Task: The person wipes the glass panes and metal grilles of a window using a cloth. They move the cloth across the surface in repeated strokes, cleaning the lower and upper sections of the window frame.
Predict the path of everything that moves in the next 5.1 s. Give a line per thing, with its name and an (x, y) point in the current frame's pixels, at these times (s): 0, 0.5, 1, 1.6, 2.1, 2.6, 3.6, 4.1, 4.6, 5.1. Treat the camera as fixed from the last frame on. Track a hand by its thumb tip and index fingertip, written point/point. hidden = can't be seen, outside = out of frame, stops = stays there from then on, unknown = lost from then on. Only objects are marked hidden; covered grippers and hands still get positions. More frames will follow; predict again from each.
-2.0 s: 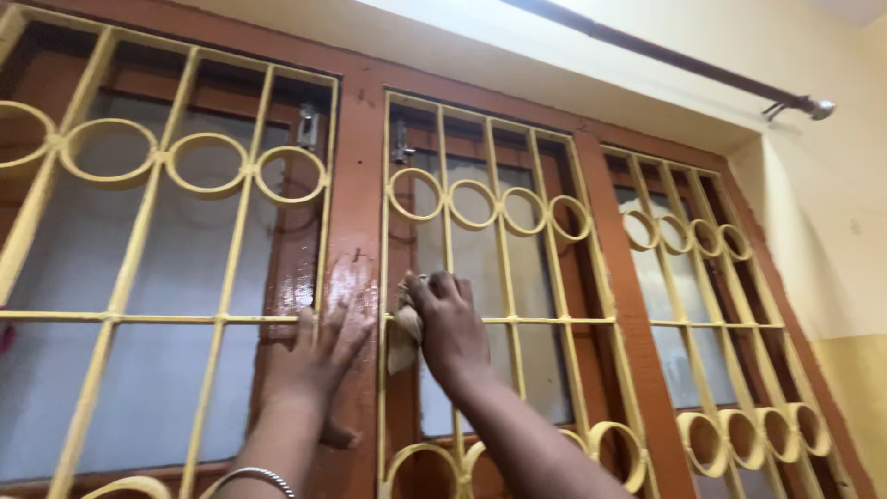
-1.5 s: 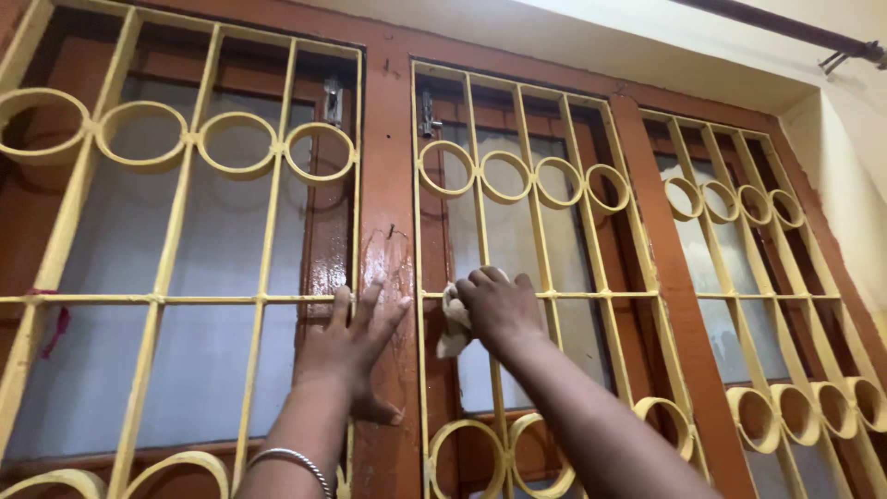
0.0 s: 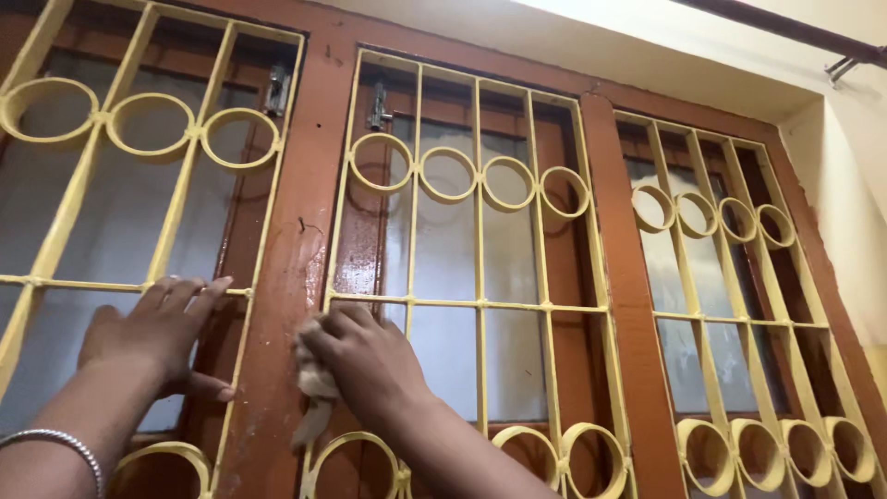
beige cleaning cloth: (315, 374) (274, 337) (273, 285) (281, 314) (173, 312) (118, 395) (151, 489) (145, 487) outside outside
left hand: (238, 397)/(228, 276) (227, 374)/(229, 282) (221, 372)/(232, 278) (57, 420)/(92, 272) (9, 371)/(95, 273) (59, 428)/(54, 345) (51, 451)/(29, 378) outside outside outside
right hand: (333, 361)/(314, 335) (228, 376)/(253, 310) (248, 311)/(244, 258) (252, 322)/(235, 268) (146, 373)/(140, 303) (87, 465)/(68, 436) (145, 498)/(166, 425) outside/(162, 421) (23, 471)/(22, 406) outside/(39, 448)

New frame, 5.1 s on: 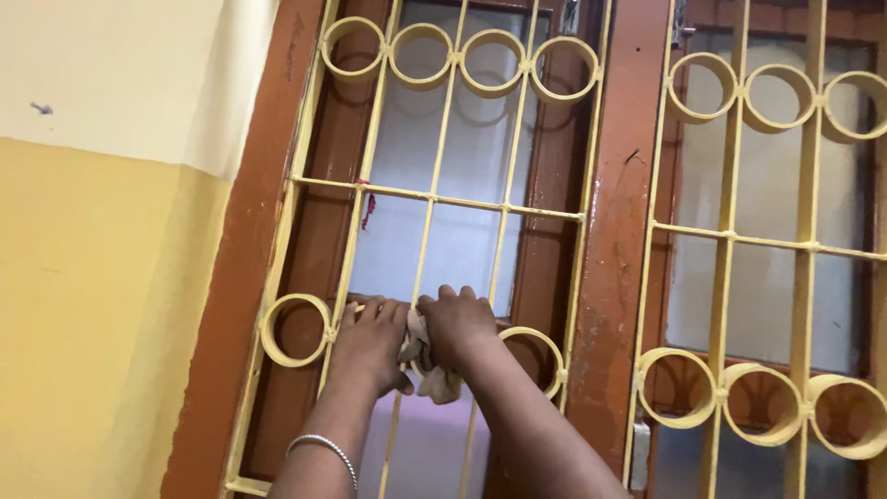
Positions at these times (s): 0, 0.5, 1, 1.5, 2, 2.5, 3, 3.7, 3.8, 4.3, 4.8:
beige cleaning cloth: (425, 358) (428, 349) (418, 353) (401, 207) (406, 220) (409, 290) (349, 194) (329, 283) (320, 293) (404, 227) (399, 290)
left hand: (404, 396)/(403, 311) (406, 394)/(403, 313) (390, 380)/(406, 313) (320, 241)/(344, 169) (326, 262)/(338, 174) (315, 243)/(338, 172) (348, 222)/(346, 179) (331, 238)/(345, 178) (326, 234)/(343, 177) (382, 277)/(379, 220) (357, 295)/(381, 246)
right hand: (436, 357)/(429, 317) (428, 351)/(434, 323) (425, 365)/(428, 309) (418, 201)/(405, 166) (409, 252)/(415, 180) (408, 336)/(431, 249) (362, 221)/(350, 163) (320, 307)/(319, 282) (315, 316)/(314, 291) (408, 247)/(410, 192) (372, 336)/(374, 309)

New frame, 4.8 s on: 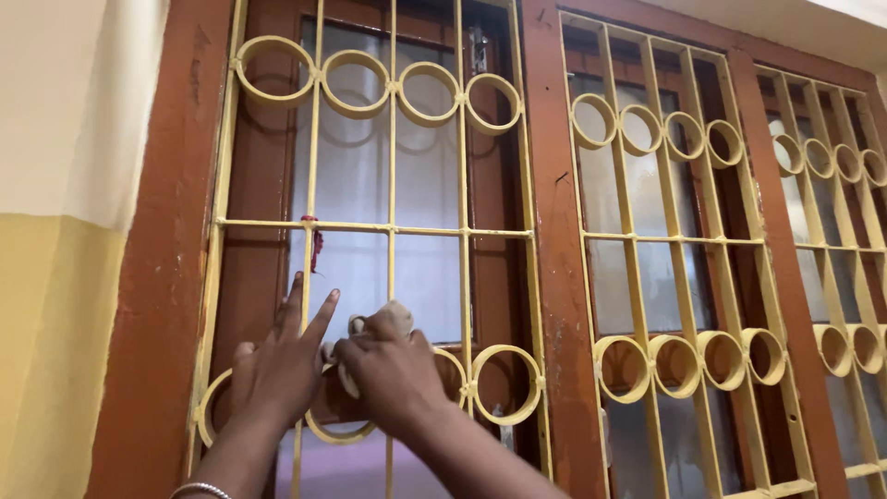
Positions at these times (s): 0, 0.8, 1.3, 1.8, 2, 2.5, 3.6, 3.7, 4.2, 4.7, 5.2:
beige cleaning cloth: (374, 335) (433, 356) (465, 337) (471, 365) (482, 370) (519, 364) (553, 348) (560, 370) (568, 340) (600, 341) (605, 376)
left hand: (312, 351)/(334, 290) (392, 414)/(366, 359) (396, 424)/(365, 353) (457, 419)/(446, 329) (474, 434)/(451, 344) (473, 449)/(453, 343) (533, 405)/(523, 334) (540, 406)/(531, 329) (530, 411)/(537, 323) (536, 409)/(535, 322) (540, 418)/(534, 326)
right hand: (354, 394)/(348, 363) (408, 395)/(408, 348) (483, 363)/(474, 295) (477, 396)/(474, 357) (495, 387)/(482, 342) (550, 389)/(518, 343) (570, 372)/(560, 337) (573, 397)/(562, 363) (587, 349)/(577, 312) (615, 362)/(595, 333) (625, 413)/(606, 371)

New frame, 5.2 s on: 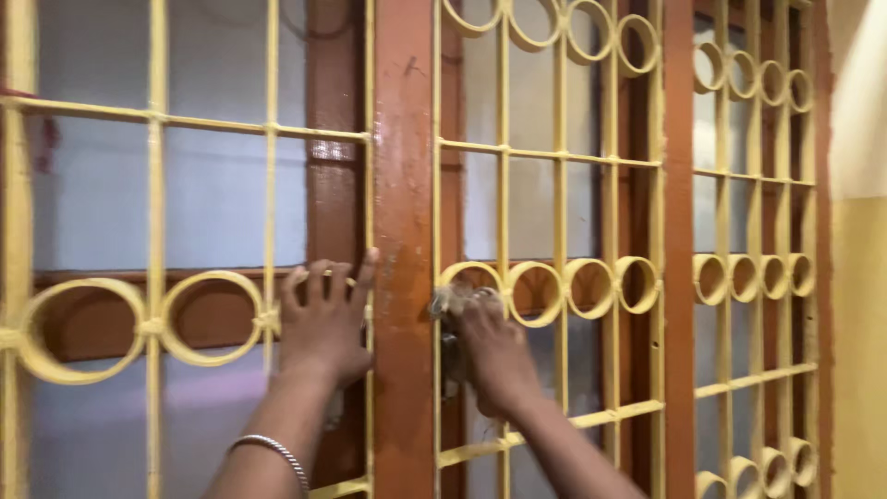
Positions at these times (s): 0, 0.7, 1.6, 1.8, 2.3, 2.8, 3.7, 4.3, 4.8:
beige cleaning cloth: (457, 308) (453, 328) (516, 310) (535, 332) (530, 229) (538, 276) (541, 239) (544, 265) (481, 210)
left hand: (367, 352)/(368, 252) (358, 340)/(360, 250) (501, 321)/(487, 250) (498, 348)/(489, 254) (505, 349)/(488, 261) (505, 351)/(486, 265) (491, 351)/(483, 263) (480, 325)/(485, 271) (480, 308)/(467, 250)
right hand: (472, 346)/(458, 302) (474, 337)/(459, 314) (535, 337)/(514, 320) (552, 339)/(530, 337) (547, 236)/(532, 210) (557, 282)/(558, 247) (545, 245)/(569, 211) (560, 272)/(573, 228) (501, 205)/(512, 190)

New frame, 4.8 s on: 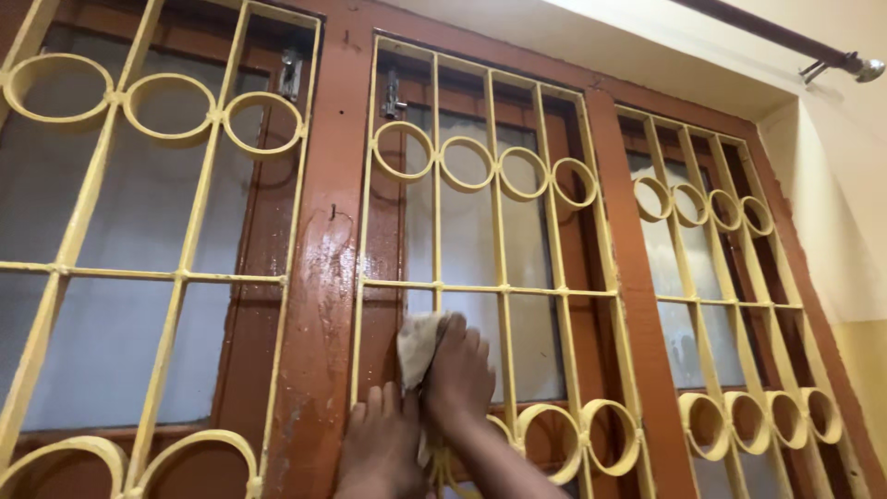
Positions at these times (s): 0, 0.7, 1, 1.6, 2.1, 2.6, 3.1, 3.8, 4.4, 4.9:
beige cleaning cloth: (420, 349) (424, 405) (451, 414) (542, 324) (542, 352) (555, 406) (581, 424) (571, 416) (615, 403) (619, 389)
left hand: (418, 470)/(407, 395) (427, 474)/(414, 420) (422, 487)/(407, 409) (518, 367)/(480, 300) (489, 381)/(502, 308) (534, 446)/(502, 407) (540, 462)/(509, 408) (535, 456)/(506, 412) (530, 460)/(503, 413) (522, 461)/(489, 410)
right hand: (441, 344)/(453, 328) (440, 403)/(451, 385) (470, 405)/(474, 378) (545, 334)/(568, 309) (548, 377)/(568, 339) (573, 411)/(567, 373) (599, 403)/(587, 377) (580, 403)/(569, 389) (623, 377)/(609, 354) (637, 389)/(630, 335)

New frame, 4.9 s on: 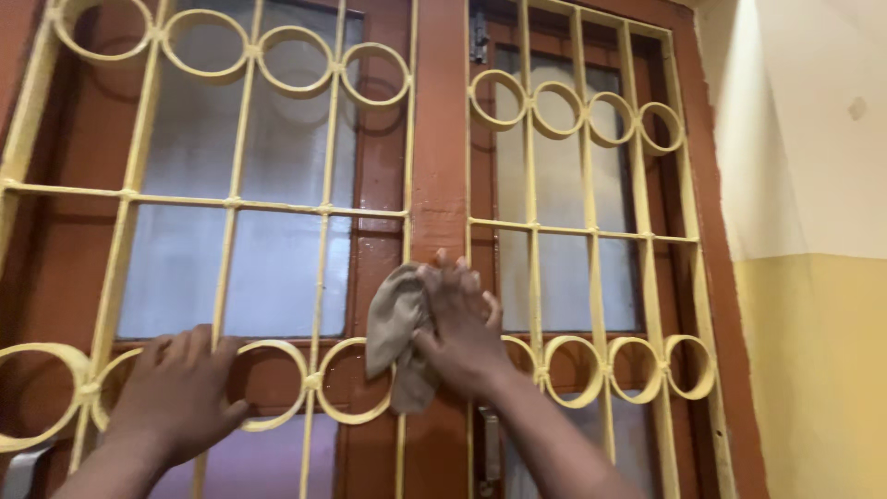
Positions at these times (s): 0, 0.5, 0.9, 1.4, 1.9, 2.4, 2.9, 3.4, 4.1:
beige cleaning cloth: (401, 330) (441, 372) (519, 329) (521, 288) (519, 314) (521, 314) (483, 276) (500, 292) (563, 337)
left hand: (253, 406)/(230, 348) (335, 327)/(337, 273) (477, 357)/(456, 250) (471, 383)/(455, 250) (470, 382)/(455, 255) (468, 399)/(457, 265) (466, 396)/(457, 266) (468, 398)/(459, 265) (484, 410)/(469, 299)
right hand: (422, 331)/(429, 268) (462, 383)/(433, 333) (537, 319)/(533, 290) (520, 293)/(541, 279) (524, 328)/(540, 301) (529, 329)/(543, 297) (479, 268)/(499, 243) (499, 293)/(510, 271) (575, 368)/(571, 353)

